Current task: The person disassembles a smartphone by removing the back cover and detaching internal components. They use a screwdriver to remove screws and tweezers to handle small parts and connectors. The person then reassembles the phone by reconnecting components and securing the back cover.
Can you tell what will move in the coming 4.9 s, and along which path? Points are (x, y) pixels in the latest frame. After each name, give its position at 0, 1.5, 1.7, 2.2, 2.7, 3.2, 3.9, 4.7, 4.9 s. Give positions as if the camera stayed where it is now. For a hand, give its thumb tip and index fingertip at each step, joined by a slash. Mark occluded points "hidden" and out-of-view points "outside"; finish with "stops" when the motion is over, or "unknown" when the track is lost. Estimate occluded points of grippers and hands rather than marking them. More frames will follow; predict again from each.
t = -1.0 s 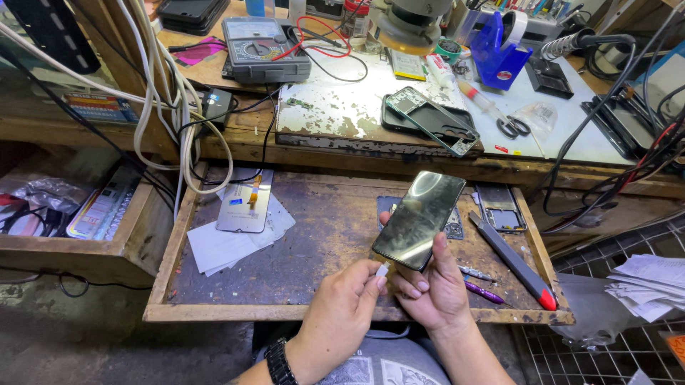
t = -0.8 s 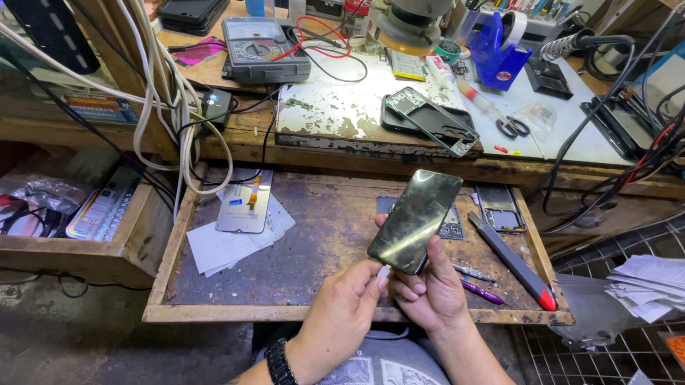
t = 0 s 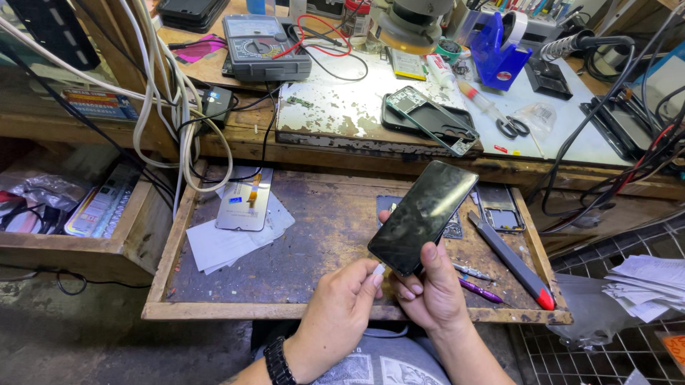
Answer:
smartphone with exposed battery: (423, 217) (394, 213) (371, 225) (364, 262) (363, 265) (365, 271) (365, 261) (372, 258) (371, 258)
white charging cable: (379, 272) (369, 310) (347, 308) (307, 326) (305, 327) (303, 330) (277, 295) stops
black tweezers: hidden (408, 254) (414, 254) (432, 250) (421, 248) (420, 253) hidden hidden hidden
left hand: (378, 273)/(383, 273) (392, 243)/(389, 204) (359, 230)/(381, 209) (341, 249)/(373, 263) (343, 252)/(373, 269) (357, 268)/(374, 275) (361, 266)/(371, 255) (369, 252)/(368, 250) (367, 250)/(364, 249)
right hand: (432, 245)/(408, 213) (391, 276)/(391, 214) (397, 264)/(390, 218) (406, 247)/(406, 218) (393, 252)/(398, 228) (392, 255)/(396, 236) (441, 254)/(437, 235) (427, 259)/(423, 242) (423, 259)/(418, 244)

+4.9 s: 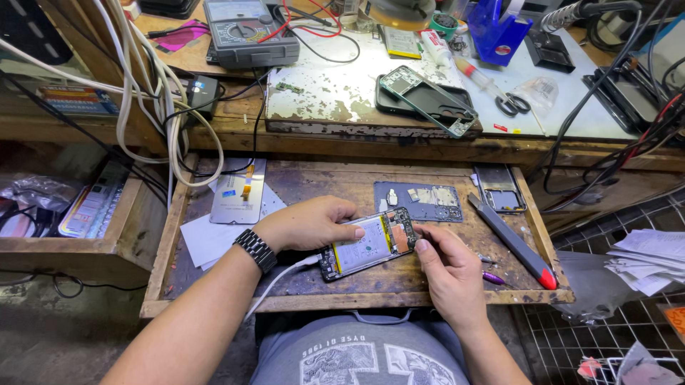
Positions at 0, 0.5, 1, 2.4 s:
left hand: (363, 237)/(360, 235) (363, 234)/(364, 232) (363, 195)/(367, 230) (366, 204)/(371, 231)

